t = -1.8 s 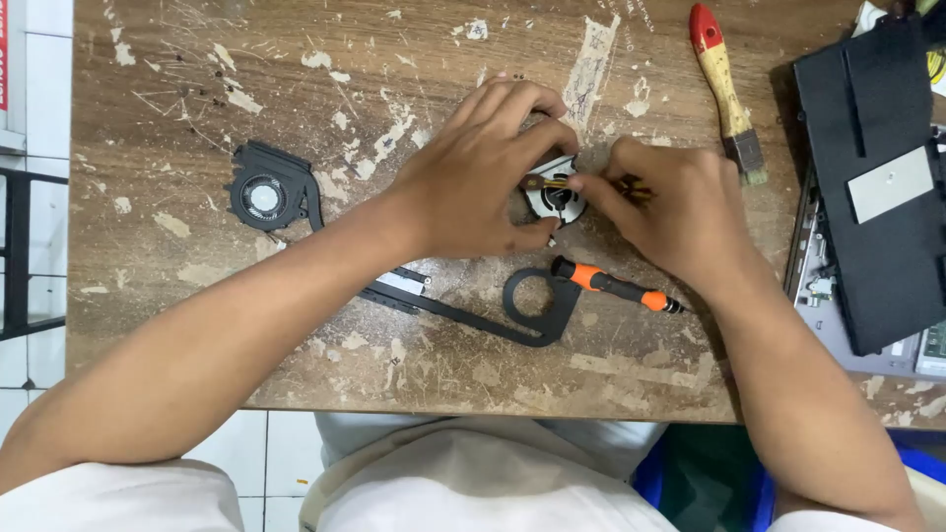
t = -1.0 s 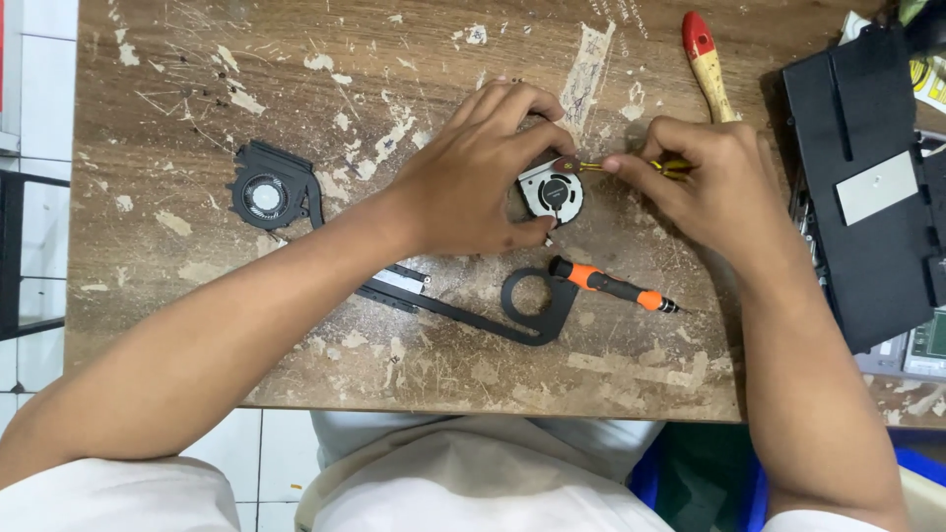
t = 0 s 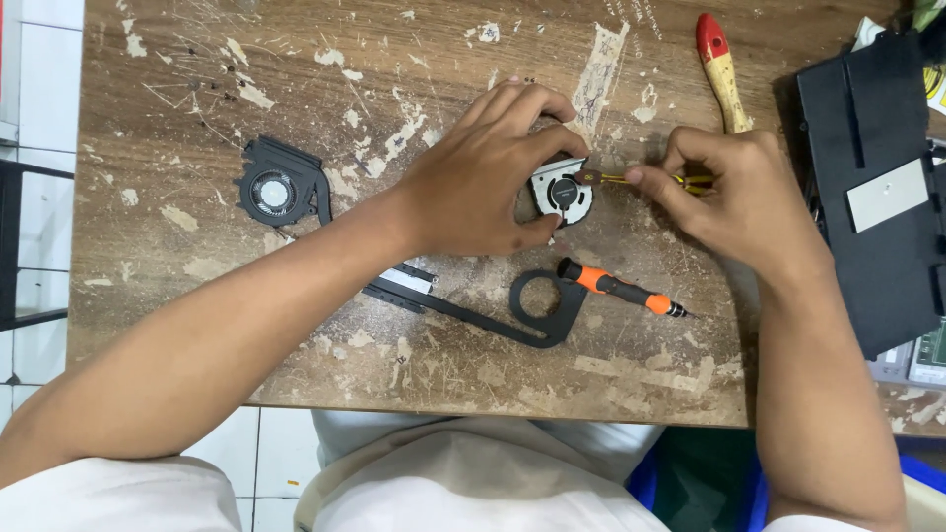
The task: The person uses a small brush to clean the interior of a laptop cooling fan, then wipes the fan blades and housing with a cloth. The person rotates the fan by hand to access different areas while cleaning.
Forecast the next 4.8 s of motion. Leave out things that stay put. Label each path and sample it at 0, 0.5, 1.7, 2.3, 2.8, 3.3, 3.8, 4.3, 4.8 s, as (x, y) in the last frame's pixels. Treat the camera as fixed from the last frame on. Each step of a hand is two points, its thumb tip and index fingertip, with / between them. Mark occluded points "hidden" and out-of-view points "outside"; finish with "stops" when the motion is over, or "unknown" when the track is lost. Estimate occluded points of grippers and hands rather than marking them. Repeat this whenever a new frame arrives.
small yellow-handled brush: (659, 180) (656, 185) (645, 200) (645, 197) (642, 209) (650, 185) (643, 185) (637, 204) (645, 186)
right hand: (630, 176)/(667, 198) (628, 184)/(666, 203) (621, 206)/(648, 211) (617, 205)/(642, 206) (621, 216)/(647, 228) (626, 186)/(652, 192) (619, 198)/(629, 181) (608, 215)/(628, 218) (619, 199)/(636, 199)

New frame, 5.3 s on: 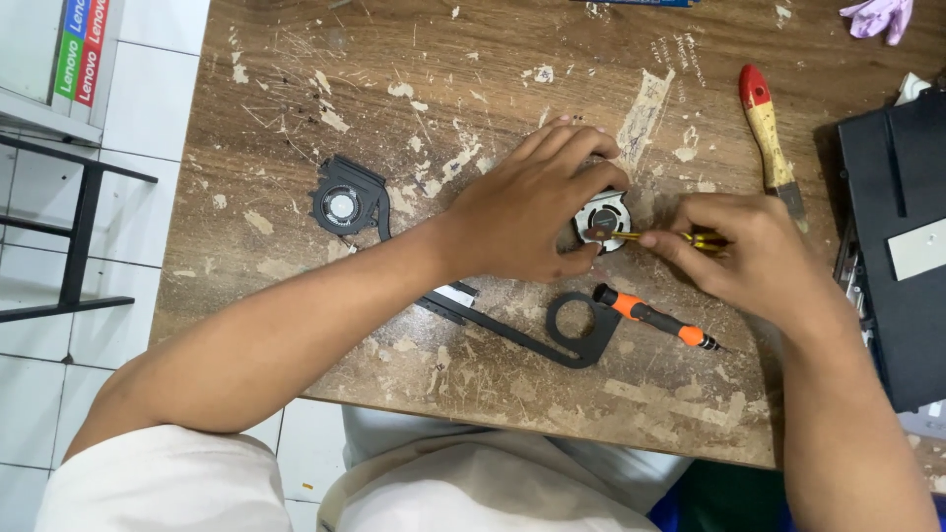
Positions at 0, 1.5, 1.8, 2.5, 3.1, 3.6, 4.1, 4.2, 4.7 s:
wooden paintbrush with red tip: (770, 145) (730, 126) (512, 26) (527, 79) (536, 112) (547, 151) stops
left hand: (598, 258)/(620, 189) (693, 118)/(707, 107) outside/(456, 23) outside (521, 86)/(509, 100) (542, 181)/(518, 142) (605, 154)/(602, 138) (601, 209)/(617, 172) (597, 256)/(633, 185)
right hand: (644, 248)/(670, 256) (646, 246)/(683, 261) (648, 246)/(689, 266) (648, 245)/(667, 258) (654, 230)/(676, 247) (647, 243)/(674, 256) (655, 228)/(676, 241) stops

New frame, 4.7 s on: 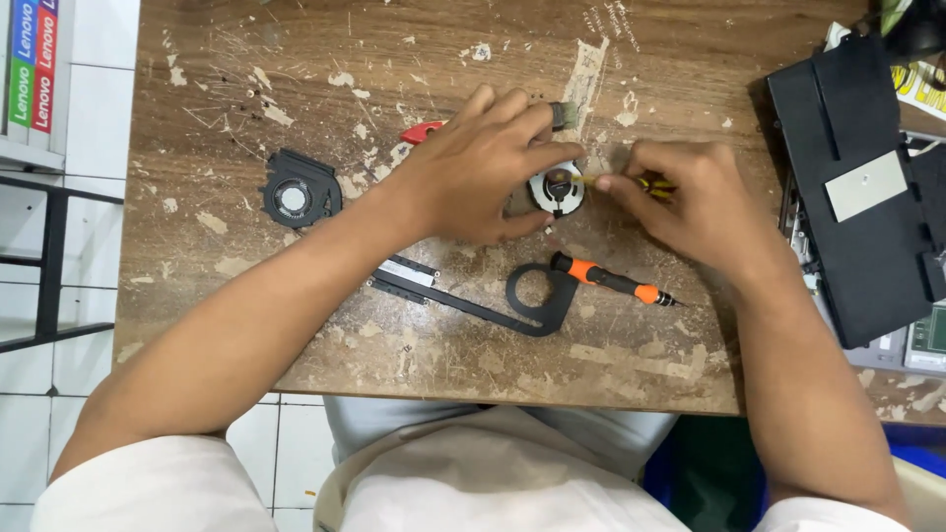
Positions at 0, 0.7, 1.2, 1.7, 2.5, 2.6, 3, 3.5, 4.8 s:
silver laptop cooling fan: (557, 186) (555, 183) (553, 182) (550, 184) (551, 184) (551, 185) (550, 188) (551, 194) (570, 169)
small yellow-handled brush: (624, 182) (615, 201) (617, 204) (619, 189) (610, 197) (618, 179) (608, 189) (631, 173) (815, 195)
left hand: (551, 223)/(578, 150) (546, 220)/(570, 149) (544, 227)/(570, 145) (541, 231)/(566, 149) (540, 229)/(561, 151) (540, 227)/(560, 153) (550, 236)/(557, 153) (546, 234)/(563, 158) (570, 208)/(585, 144)
right hand: (600, 189)/(626, 201) (598, 202)/(624, 214) (608, 205)/(636, 215) (607, 192)/(639, 202) (599, 194)/(621, 196) (604, 180)/(634, 187) (596, 194)/(617, 189) (612, 178)/(637, 175) outside

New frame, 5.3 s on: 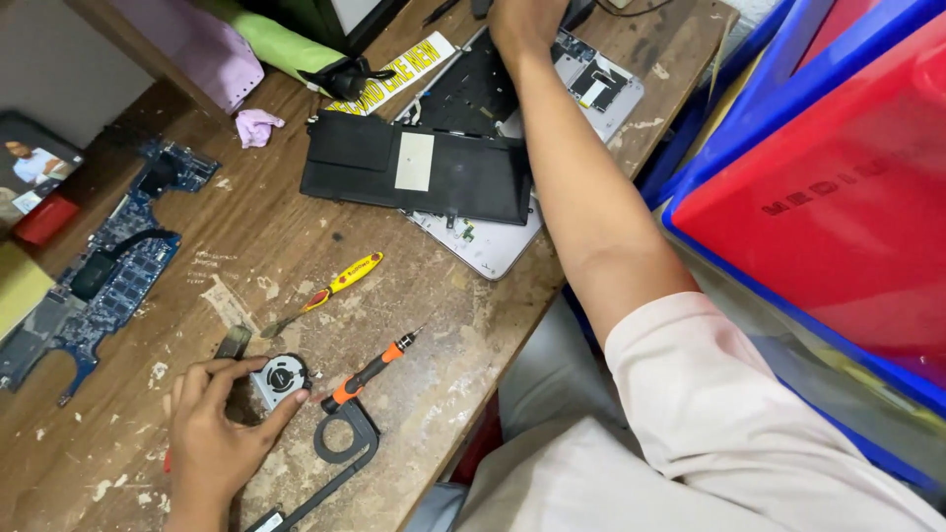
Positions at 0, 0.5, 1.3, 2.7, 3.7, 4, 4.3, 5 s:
silver laptop cooling fan: (281, 380) (288, 384) (296, 383) (281, 406) (278, 413) (290, 404) stops
gray and yellow cloth: hidden (466, 32) (336, 290) (330, 309) (321, 323) stops
left hand: (301, 399)/(265, 364) (312, 404)/(271, 369) (325, 403)/(274, 372) (317, 416)/(275, 400) (318, 409)/(267, 406) (169, 423)/(171, 405) (185, 445)/(167, 410) outside

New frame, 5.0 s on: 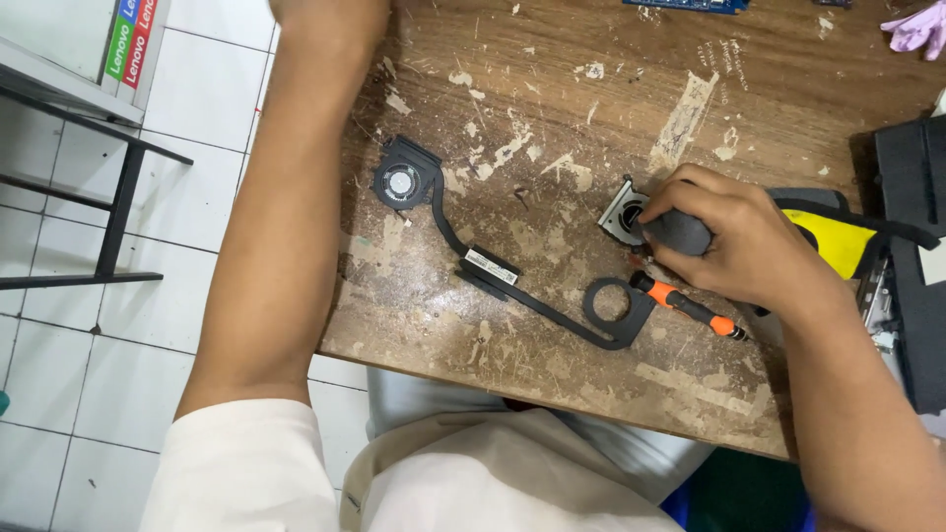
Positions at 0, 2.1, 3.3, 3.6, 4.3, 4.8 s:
left hand: (325, 13)/(347, 28) (482, 16)/(474, 28) (618, 250)/(630, 192) (615, 255)/(634, 185) (605, 248)/(630, 192) (605, 251)/(624, 193)
right hand: (648, 245)/(642, 226) (648, 236)/(645, 216) (644, 237)/(641, 215) (642, 220)/(646, 201) (652, 224)/(645, 196) (658, 226)/(644, 202)

